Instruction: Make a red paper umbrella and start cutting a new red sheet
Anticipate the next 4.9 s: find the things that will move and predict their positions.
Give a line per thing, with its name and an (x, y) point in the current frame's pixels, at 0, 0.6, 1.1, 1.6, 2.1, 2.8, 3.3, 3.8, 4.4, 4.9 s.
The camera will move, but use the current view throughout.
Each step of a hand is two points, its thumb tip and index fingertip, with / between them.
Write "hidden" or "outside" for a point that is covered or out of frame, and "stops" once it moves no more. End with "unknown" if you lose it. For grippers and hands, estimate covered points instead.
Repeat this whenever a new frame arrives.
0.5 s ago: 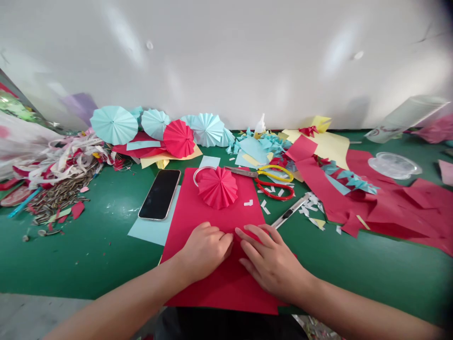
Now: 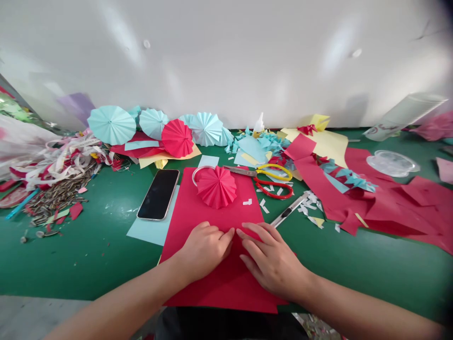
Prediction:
small red paper sheet with pleats: (235, 263) (235, 262) (240, 262) (240, 256) (247, 246) (245, 250) (244, 255) (247, 256) (250, 261) (253, 266)
left hand: (228, 242)/(233, 231) (228, 240)/(232, 234) (230, 240)/(230, 237) (231, 222)/(233, 229) (244, 213)/(246, 215) (240, 215)/(242, 217) (244, 221)/(245, 218) (244, 221)/(248, 226) (247, 226)/(249, 233) (249, 235)/(251, 239)
right hand: (245, 252)/(235, 243) (245, 249)/(235, 240) (241, 228)/(238, 230) (239, 215)/(238, 220) (249, 213)/(247, 223) (250, 216)/(251, 226) (251, 217)/(250, 225) (247, 223)/(248, 229) (247, 229)/(253, 233) (246, 240)/(257, 239)

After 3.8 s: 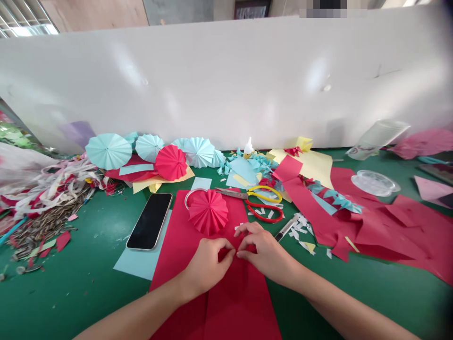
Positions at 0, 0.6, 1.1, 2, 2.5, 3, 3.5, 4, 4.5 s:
small red paper sheet with pleats: (236, 291) (240, 297) (243, 303) (244, 289) stops
left hand: (233, 250)/(238, 255) (237, 256)/(239, 263) (238, 266)/(240, 271) (232, 247)/(233, 253) (232, 252)/(235, 256) (229, 250)/(234, 255) (228, 256)/(233, 261) (229, 259)/(231, 263) (230, 254)/(231, 258)
right hand: (237, 251)/(238, 258) (237, 259)/(243, 263) (236, 271)/(246, 271) (236, 245)/(237, 255) (235, 250)/(238, 260) (239, 246)/(237, 259) (240, 249)/(237, 262) (240, 253)/(238, 263) (236, 249)/(237, 262)

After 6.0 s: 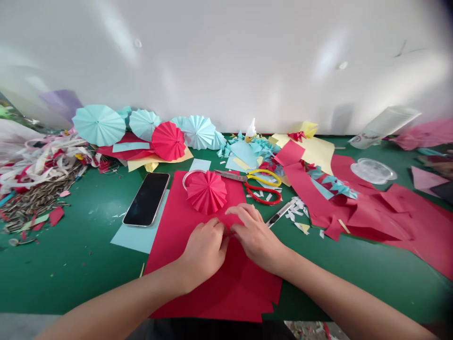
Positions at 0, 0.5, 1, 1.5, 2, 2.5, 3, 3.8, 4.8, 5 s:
small red paper sheet with pleats: (237, 263) (237, 267) (237, 272) (238, 275) (237, 277) (243, 287) (239, 271) (239, 270) (241, 273) (236, 266)
left hand: (222, 234)/(226, 235) (219, 239)/(222, 240) (219, 251)/(224, 248) (219, 255)/(224, 244) (218, 257)/(224, 248) (227, 273)/(235, 252) (234, 275)/(240, 257) (233, 277)/(241, 251) (240, 284)/(245, 259) (237, 281)/(242, 253)
right hand: (239, 229)/(233, 236) (230, 235)/(229, 242) (228, 235)/(228, 241) (232, 249)/(224, 239) (234, 257)/(224, 239) (232, 262)/(223, 243) (236, 271)/(225, 250) (238, 269)/(225, 246) (243, 272)/(234, 256) (238, 255)/(234, 254)

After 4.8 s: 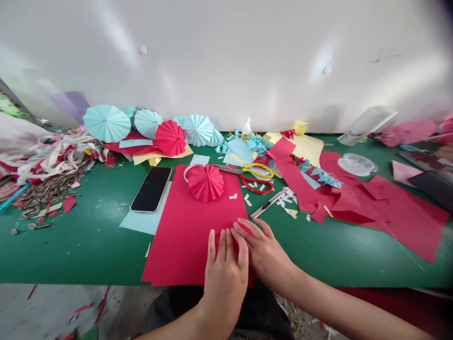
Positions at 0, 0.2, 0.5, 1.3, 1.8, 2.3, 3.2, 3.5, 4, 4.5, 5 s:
small red paper sheet with pleats: (236, 247) (232, 242) (230, 239) (232, 236) (232, 238) (233, 239) (233, 239) (234, 238) (234, 238) (236, 236) (239, 241)
left hand: (235, 254)/(240, 235) (232, 251)/(237, 230) (230, 253)/(236, 234) (221, 220)/(224, 210) (220, 222)/(224, 208) (220, 226)/(225, 212) (221, 230)/(227, 215) (226, 232)/(229, 216) (224, 232)/(230, 218) (228, 233)/(234, 221) (231, 236)/(239, 221)
right hand: (238, 248)/(230, 235) (234, 232)/(231, 233) (233, 224)/(233, 227) (224, 210)/(218, 205) (228, 219)/(218, 207) (230, 219)/(220, 213) (230, 225)/(220, 213) (233, 221)/(221, 213) (234, 226)/(225, 213) (241, 224)/(228, 215) (242, 230)/(231, 218)

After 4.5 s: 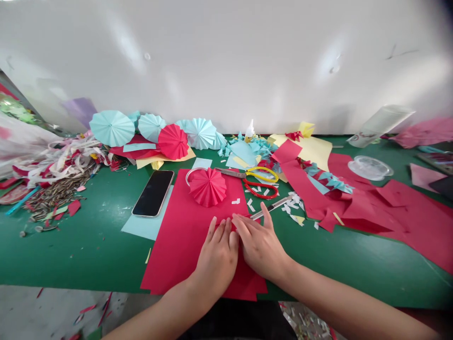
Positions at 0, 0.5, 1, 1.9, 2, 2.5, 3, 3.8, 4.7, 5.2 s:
small red paper sheet with pleats: (239, 245) (241, 250) (238, 240) (234, 237) (234, 237) (234, 237) (234, 241) (233, 244) (236, 213) (233, 212)
left hand: (230, 241)/(236, 228) (233, 244)/(241, 228) (232, 241)/(235, 237) (227, 242)/(230, 228) (227, 242)/(231, 228) (227, 242)/(231, 239) (226, 246)/(232, 240) (230, 253)/(236, 247) (236, 215)/(236, 208) (233, 211)/(233, 204)
right hand: (243, 231)/(230, 221) (244, 238)/(233, 225) (245, 215)/(243, 220) (233, 232)/(224, 220) (233, 234)/(225, 221) (234, 236)/(227, 221) (239, 237)/(228, 227) (237, 235)/(235, 240) (242, 211)/(244, 200) (231, 216)/(232, 217)

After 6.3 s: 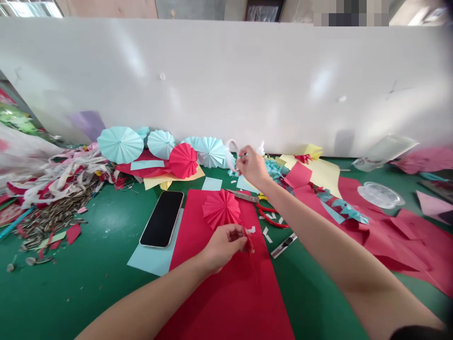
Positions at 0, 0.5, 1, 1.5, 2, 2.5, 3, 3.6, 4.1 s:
small red paper sheet with pleats: (251, 248) (252, 246) (256, 256) (257, 259) (260, 259) (263, 266) (263, 270) (261, 260) (266, 258)
white tape roll: (233, 156) (265, 218) (267, 234) (265, 232) (261, 226) (259, 226) (271, 231) (270, 236) (268, 235)
left hand: (255, 237)/(249, 237) (253, 235)/(249, 241) (265, 256)/(260, 262) (259, 246)/(254, 249) (260, 245)/(256, 249) (261, 247)/(258, 250) (265, 257)/(259, 264) (266, 254)/(262, 263) (271, 257)/(268, 264)
right hand: (239, 163)/(235, 156) (278, 217)/(269, 208) (273, 219)/(265, 216) (270, 246)/(262, 208) (268, 236)/(271, 213) (263, 248)/(267, 212) (280, 217)/(273, 212) (270, 240)/(272, 220) (274, 242)/(272, 235)

